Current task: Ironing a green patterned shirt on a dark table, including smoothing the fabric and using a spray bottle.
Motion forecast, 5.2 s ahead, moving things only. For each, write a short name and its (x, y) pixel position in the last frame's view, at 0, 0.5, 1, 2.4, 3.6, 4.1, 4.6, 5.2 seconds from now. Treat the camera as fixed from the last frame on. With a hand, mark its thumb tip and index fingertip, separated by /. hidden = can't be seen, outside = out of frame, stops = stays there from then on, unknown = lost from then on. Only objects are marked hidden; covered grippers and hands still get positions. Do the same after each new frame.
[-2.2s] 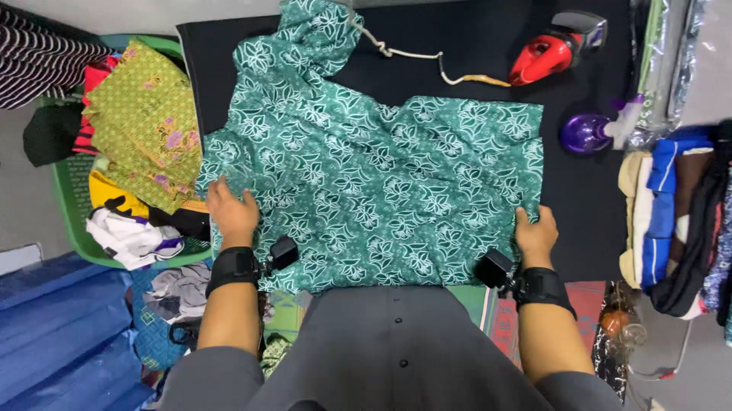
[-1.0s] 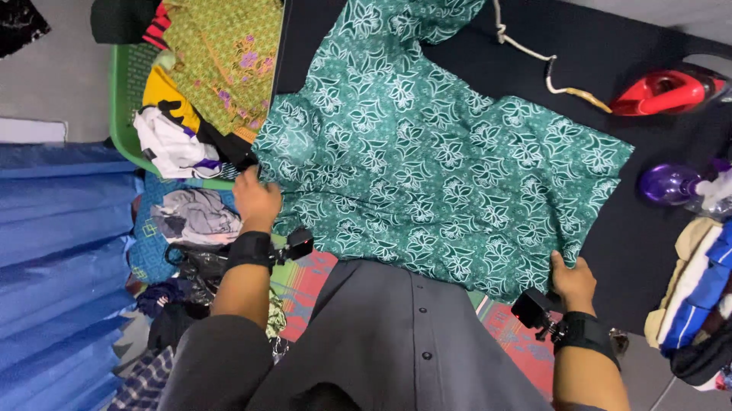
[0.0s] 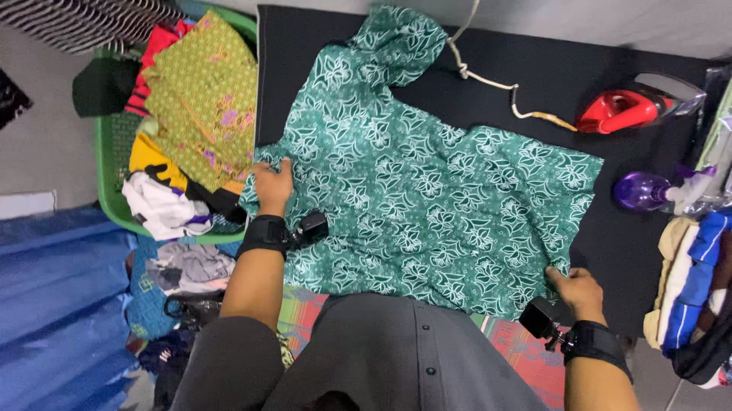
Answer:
green patterned shirt: (406, 200) (406, 201) (421, 195) (420, 203) (418, 210) (413, 212) (424, 212) (431, 213)
left hand: (288, 160)/(267, 166) (294, 136)/(280, 129) (331, 77)/(320, 67) (408, 234)/(412, 193) (394, 239)/(393, 231) (393, 231)/(388, 225) (394, 230)/(375, 220) (442, 159)/(447, 137)
right hand: (548, 271)/(567, 280) (557, 185)/(564, 183) (584, 160)/(595, 164) (586, 243)/(593, 250) (539, 317)/(551, 315) (563, 279)/(577, 277) (558, 295)/(572, 301) (591, 218)/(605, 227)

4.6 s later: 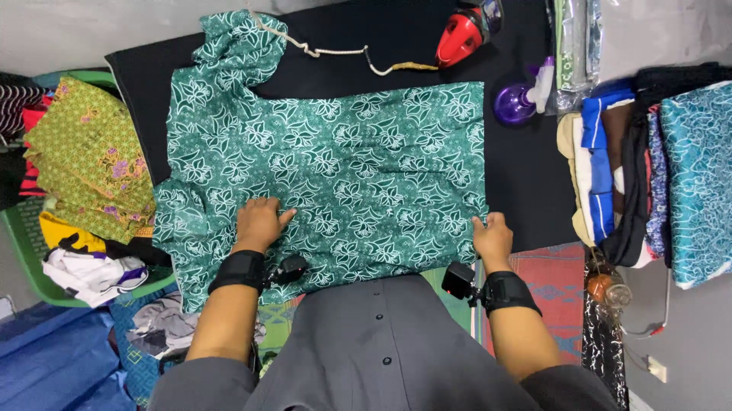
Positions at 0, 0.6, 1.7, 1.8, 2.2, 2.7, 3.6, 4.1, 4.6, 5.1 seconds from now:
green patterned shirt: (320, 186) (321, 184) (322, 169) (324, 171) (322, 180) (311, 179) (300, 183) (301, 179) (302, 170) (311, 182)
left hand: (295, 212)/(276, 210) (307, 130)/(304, 108) (294, 95)/(287, 94) (307, 109)/(303, 105) (365, 207)/(384, 186) (364, 219)/(370, 206) (201, 186)/(162, 192) (196, 186)/(187, 197) (198, 122)/(160, 101) (341, 188)/(352, 169)
right hand: (473, 219)/(488, 220) (470, 137)/(487, 142) (463, 87)/(468, 81) (453, 101)/(461, 92) (424, 157)/(439, 111) (417, 169)/(425, 126) (372, 115)/(374, 95) (354, 82)/(358, 78) (405, 142)/(410, 136) (443, 103)/(455, 80)

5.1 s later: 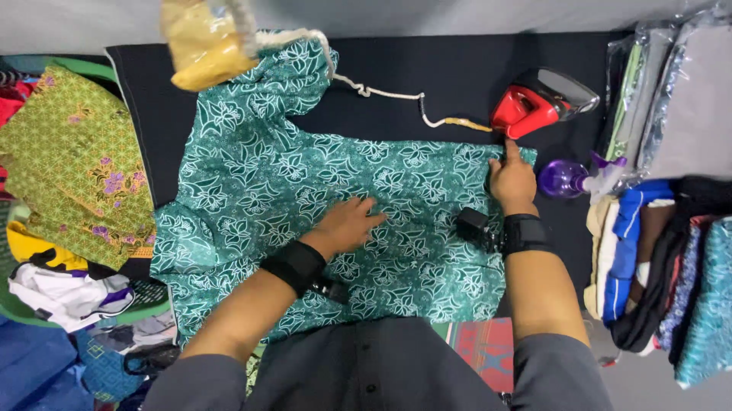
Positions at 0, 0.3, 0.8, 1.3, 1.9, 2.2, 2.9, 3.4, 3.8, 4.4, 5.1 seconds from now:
green patterned shirt: (337, 219) (337, 219) (339, 213) (345, 219) (341, 216) (345, 218) (360, 218) (358, 217) (345, 213) (325, 199) (325, 199)
purple spray bottle: (573, 179) (573, 179) (573, 179) (573, 179) (573, 179) (573, 179) (573, 179) (573, 179) (573, 179) (539, 170) (347, 222)
left hand: (370, 235)/(385, 217) (368, 246)/(384, 225) (371, 263)/(371, 249) (375, 269)/(379, 254) (393, 270)/(402, 254) (412, 253)/(416, 231) (421, 257)/(451, 215) (391, 264)/(416, 241) (384, 263)/(394, 235) (315, 236)/(306, 209) (257, 246)/(254, 238)
right hand: (492, 162)/(510, 140) (507, 144)/(512, 144) (447, 276)/(451, 259) (440, 287)/(441, 265) (479, 281)/(482, 274) (493, 262)/(500, 244) (480, 243)/(497, 209) (482, 246)/(497, 204) (554, 195)/(575, 197) (557, 155)/(568, 147) (321, 216)/(319, 194)

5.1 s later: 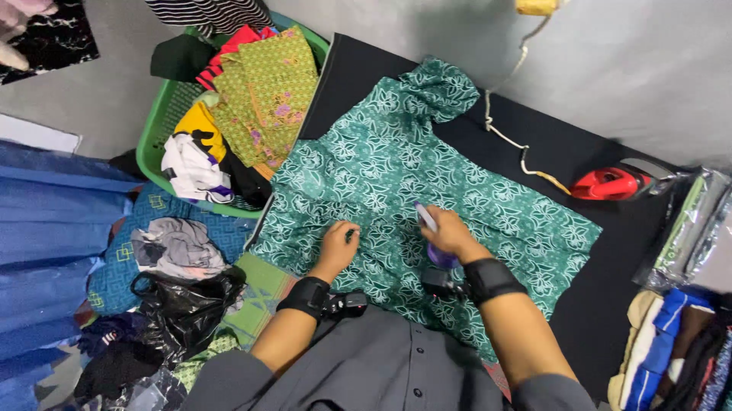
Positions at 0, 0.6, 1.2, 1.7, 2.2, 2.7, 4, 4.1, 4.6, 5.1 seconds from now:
purple spray bottle: (438, 243) (453, 256) (510, 306) (547, 347) (572, 330) (640, 301) (648, 300) stops
red clothes iron: (614, 183) (614, 183) (614, 183) (614, 183) (614, 183) (614, 183) (606, 199) (612, 200) (552, 260) (523, 277)
left hand: (357, 233)/(357, 227) (346, 229)/(346, 227) (400, 222)/(401, 219) (440, 226)/(439, 224) (457, 235)/(455, 232) (474, 274)/(470, 242) (458, 274)/(445, 222) (456, 276)/(445, 222) (452, 273)/(446, 219) (446, 274)/(448, 224)
right hand: (422, 229)/(424, 212) (442, 234)/(447, 224) (499, 285)/(505, 278) (535, 317)/(546, 308) (565, 303)/(588, 298) (651, 282)/(675, 285) (566, 207)/(588, 205) (580, 201)/(589, 202) (573, 252)/(565, 259) (535, 263)/(528, 268)

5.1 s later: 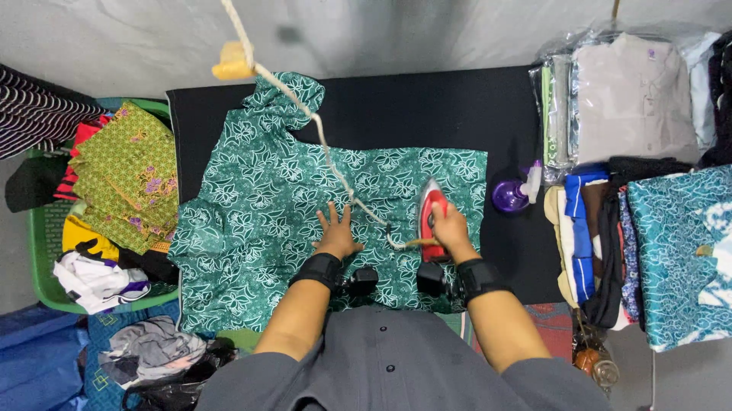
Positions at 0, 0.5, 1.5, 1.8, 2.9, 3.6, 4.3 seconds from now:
red clothes iron: (433, 220) (458, 230) (453, 206) (456, 172) (432, 183) (461, 187) (472, 227)
right hand: (433, 205)/(433, 212) (463, 214)/(464, 223) (455, 191)/(462, 196) (459, 154)/(461, 164) (432, 168)/(442, 172) (469, 168)/(476, 179) (472, 213)/(477, 214)

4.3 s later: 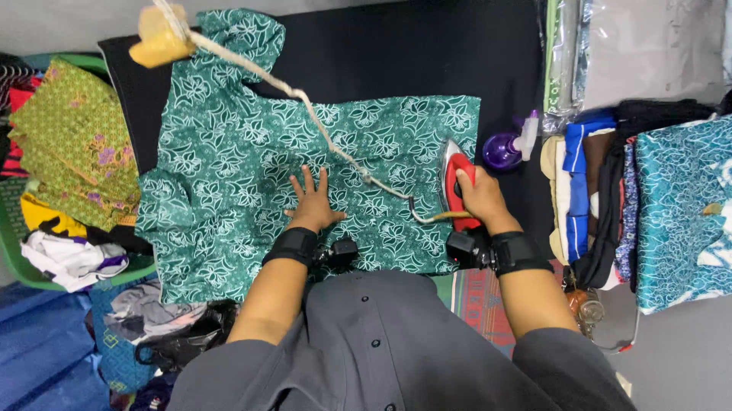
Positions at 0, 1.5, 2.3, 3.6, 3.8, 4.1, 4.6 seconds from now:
red clothes iron: (460, 186) (381, 199) (445, 203) (442, 136) (447, 141) (453, 174) (457, 145)
left hand: (347, 218)/(323, 168) (317, 205)/(318, 186) (339, 213)/(331, 174) (340, 205)/(333, 179) (339, 205)/(333, 178) (338, 208)/(333, 178) (330, 219)/(334, 178)
right hand: (459, 171)/(466, 171) (376, 217)/(375, 203) (441, 206)/(437, 190) (444, 121)/(448, 124) (452, 125)/(460, 126) (455, 163)/(458, 153) (460, 131)/(463, 129)

